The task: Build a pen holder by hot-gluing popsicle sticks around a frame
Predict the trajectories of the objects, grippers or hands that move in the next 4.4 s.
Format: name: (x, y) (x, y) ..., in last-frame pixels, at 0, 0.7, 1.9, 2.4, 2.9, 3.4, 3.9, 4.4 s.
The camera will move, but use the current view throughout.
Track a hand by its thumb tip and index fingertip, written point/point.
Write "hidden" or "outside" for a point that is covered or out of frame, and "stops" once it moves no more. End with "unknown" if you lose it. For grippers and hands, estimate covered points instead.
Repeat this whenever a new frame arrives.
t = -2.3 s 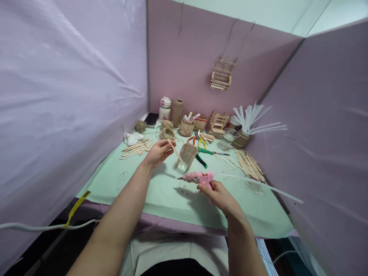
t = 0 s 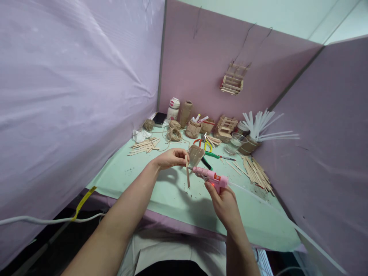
pink hot glue gun: (213, 177) (211, 177) (211, 180) (207, 181) (193, 186) stops
popsicle stick pen holder: (196, 156) (196, 156) (196, 156) (196, 156) (196, 156) (196, 156) (189, 159) (192, 158)
wooden popsicle stick: (188, 172) (187, 172) (186, 164) (181, 155) (185, 158) (187, 158) (189, 160) (191, 161)
left hand: (188, 163)/(188, 160) (188, 163)/(188, 160) (185, 155)/(184, 153) (180, 148)/(178, 146) (188, 153)/(185, 151) (190, 159)/(191, 148) (186, 156)/(192, 155) (192, 155)/(194, 157)
right hand: (207, 181)/(212, 196) (207, 181)/(211, 195) (207, 185)/(210, 198) (204, 186)/(208, 199) (197, 189)/(201, 196) (189, 153)/(191, 156) (195, 156)/(195, 159) (195, 156)/(196, 158)

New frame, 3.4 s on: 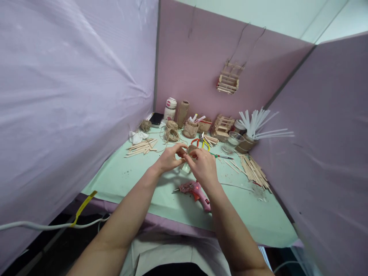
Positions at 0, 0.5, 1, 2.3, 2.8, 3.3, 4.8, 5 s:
left hand: (188, 159)/(189, 149) (184, 156)/(190, 155) (190, 155)/(192, 157) (187, 155)/(194, 157) (188, 156)/(194, 156) (188, 157)/(194, 156) (188, 169)/(190, 156) (188, 170)/(191, 155)

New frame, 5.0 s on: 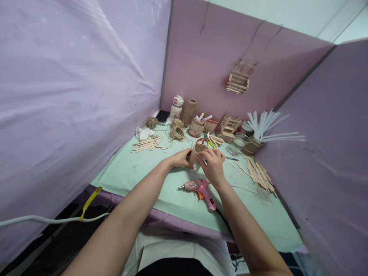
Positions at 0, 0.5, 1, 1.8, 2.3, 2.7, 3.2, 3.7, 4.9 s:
left hand: (193, 169)/(196, 154) (194, 169)/(197, 153) (192, 169)/(196, 153) (192, 169)/(196, 154) (192, 169)/(196, 154) (191, 168)/(195, 154) (190, 166)/(196, 154) (187, 155)/(192, 147) (182, 137)/(181, 141)
right hand: (198, 156)/(199, 155) (202, 159)/(203, 148) (197, 165)/(195, 161) (198, 162)/(196, 159) (197, 159)/(196, 160) (203, 154)/(205, 145) (200, 165)/(202, 147) (206, 167)/(215, 151) (269, 180)/(264, 179)

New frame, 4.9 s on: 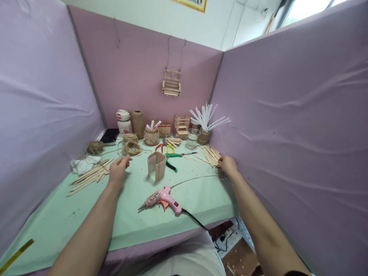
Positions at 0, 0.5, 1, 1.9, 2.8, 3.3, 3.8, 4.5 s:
pink hot glue gun: (161, 195) (161, 195) (161, 195) (161, 195) (161, 197) (167, 190) (168, 191) hidden
wooden popsicle stick: hidden hidden hidden (147, 171) (125, 164) (125, 163) (131, 167) hidden
left hand: (130, 155)/(131, 160) (130, 157)/(132, 160) (131, 157)/(132, 161) (151, 176)/(153, 169) (120, 160)/(124, 159) (122, 159)/(124, 158) (129, 162)/(131, 161) (191, 183)/(187, 183)
right hand: (220, 163)/(218, 162) (217, 163)/(217, 161) (217, 162)/(217, 161) (153, 170)/(154, 172) (167, 208)/(171, 206) (172, 207)/(167, 203) (163, 202)/(157, 195) unknown

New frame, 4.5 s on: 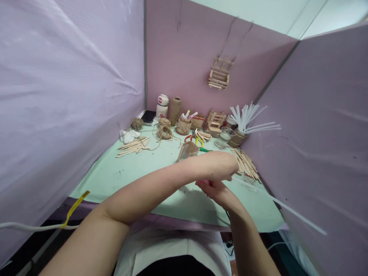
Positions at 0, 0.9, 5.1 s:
pink hot glue gun: hidden (206, 170) (198, 172)
left hand: (229, 179)/(224, 178) (186, 128)/(192, 132) (165, 140)/(166, 140)

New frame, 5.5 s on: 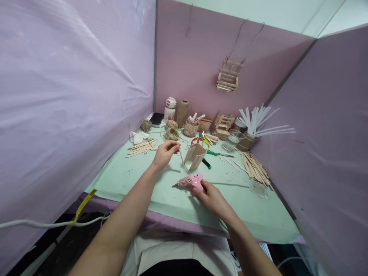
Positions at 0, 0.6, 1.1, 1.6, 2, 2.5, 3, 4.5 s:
wooden popsicle stick: (181, 156) (186, 156) (188, 158) (189, 158) (188, 157) hidden hidden hidden
left hand: (181, 146)/(180, 146) (187, 152)/(189, 152) (189, 154)/(191, 154) (190, 156)/(191, 154) (188, 158)/(189, 151) (186, 157)/(193, 155) (186, 157)/(187, 158) (189, 163)/(197, 154)
right hand: (193, 187)/(196, 190) (205, 169)/(205, 169) (204, 162)/(202, 165) (197, 154)/(196, 156) (190, 151)/(191, 155) (191, 150)/(191, 156) (192, 150)/(193, 155) (193, 152)/(195, 156)

